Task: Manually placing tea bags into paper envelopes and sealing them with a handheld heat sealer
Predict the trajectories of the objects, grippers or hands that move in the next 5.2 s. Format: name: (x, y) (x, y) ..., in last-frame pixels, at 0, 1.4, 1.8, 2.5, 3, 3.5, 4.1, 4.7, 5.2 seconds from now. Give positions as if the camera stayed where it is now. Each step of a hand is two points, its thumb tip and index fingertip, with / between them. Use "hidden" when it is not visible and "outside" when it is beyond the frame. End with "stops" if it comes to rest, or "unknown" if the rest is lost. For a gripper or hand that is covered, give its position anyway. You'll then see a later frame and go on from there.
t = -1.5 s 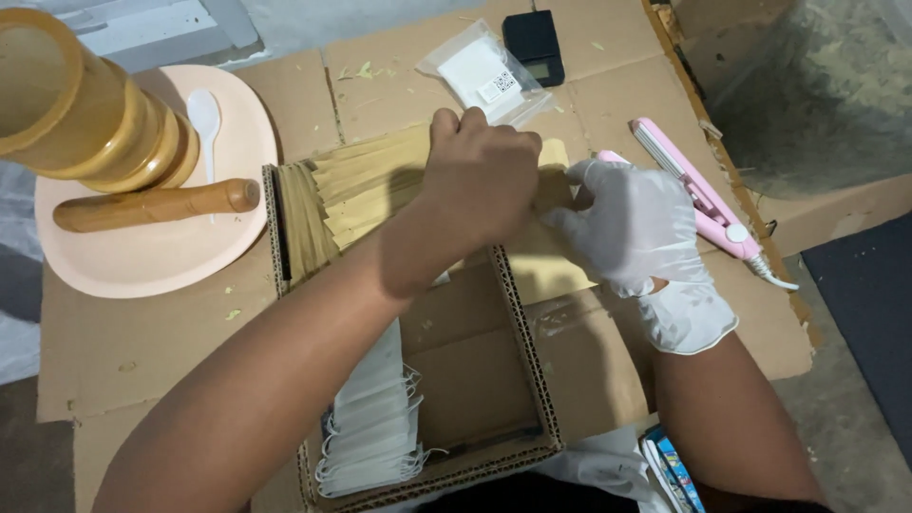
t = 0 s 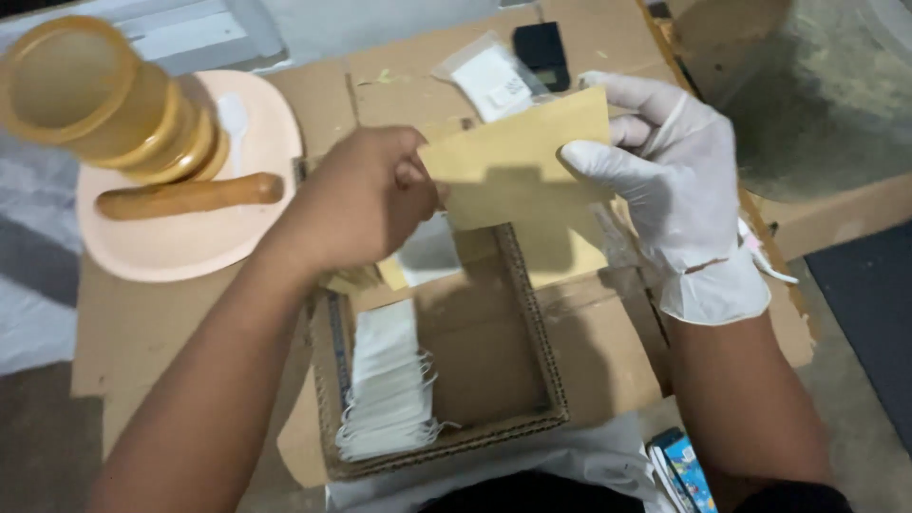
tan paper envelope: (516, 160) (410, 244) (409, 253) (386, 255) (394, 266) (395, 266) (399, 260) (403, 257) (406, 257)
white tea bag: (428, 248) hidden hidden hidden hidden (449, 219) (438, 202) (422, 175) (417, 178)
left hand: (427, 188)/(445, 198) (408, 243)/(395, 199) (413, 245)/(390, 219) (387, 258)/(353, 210) (397, 271)/(371, 219) (399, 273)/(370, 225) (401, 265)/(376, 224) stops
right hand: (568, 154)/(583, 84) (430, 226)/(421, 154) (420, 246)/(406, 162) (446, 221)/(429, 198) (467, 231)/(450, 217) (468, 238)/(456, 181) (437, 205)/(465, 185) (419, 167)/(442, 163) (420, 182)/(457, 134)

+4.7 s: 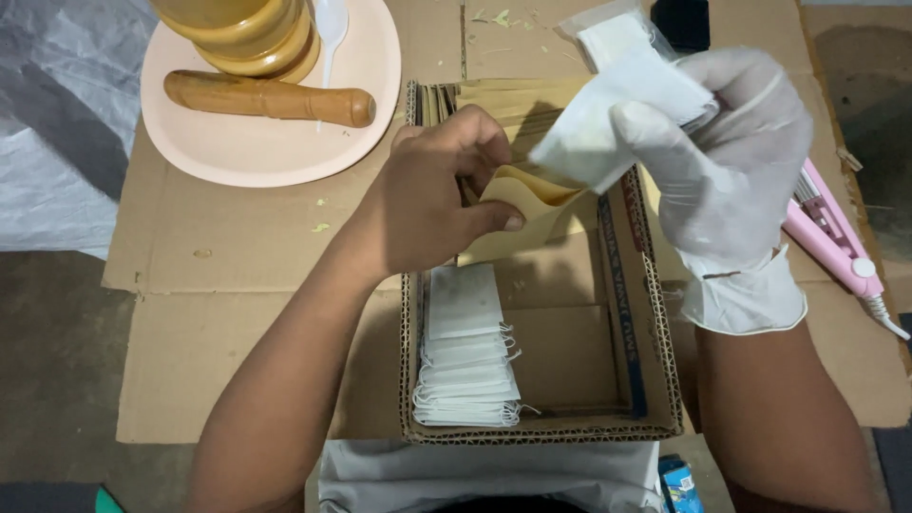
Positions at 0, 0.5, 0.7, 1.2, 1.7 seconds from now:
white tea bag: (616, 120) (613, 121) (613, 129) (595, 145) (587, 133)
right hand: (617, 108)/(625, 114) (615, 127)/(666, 80) (611, 126)/(633, 108) (599, 150)/(647, 74) (560, 172)/(563, 141)

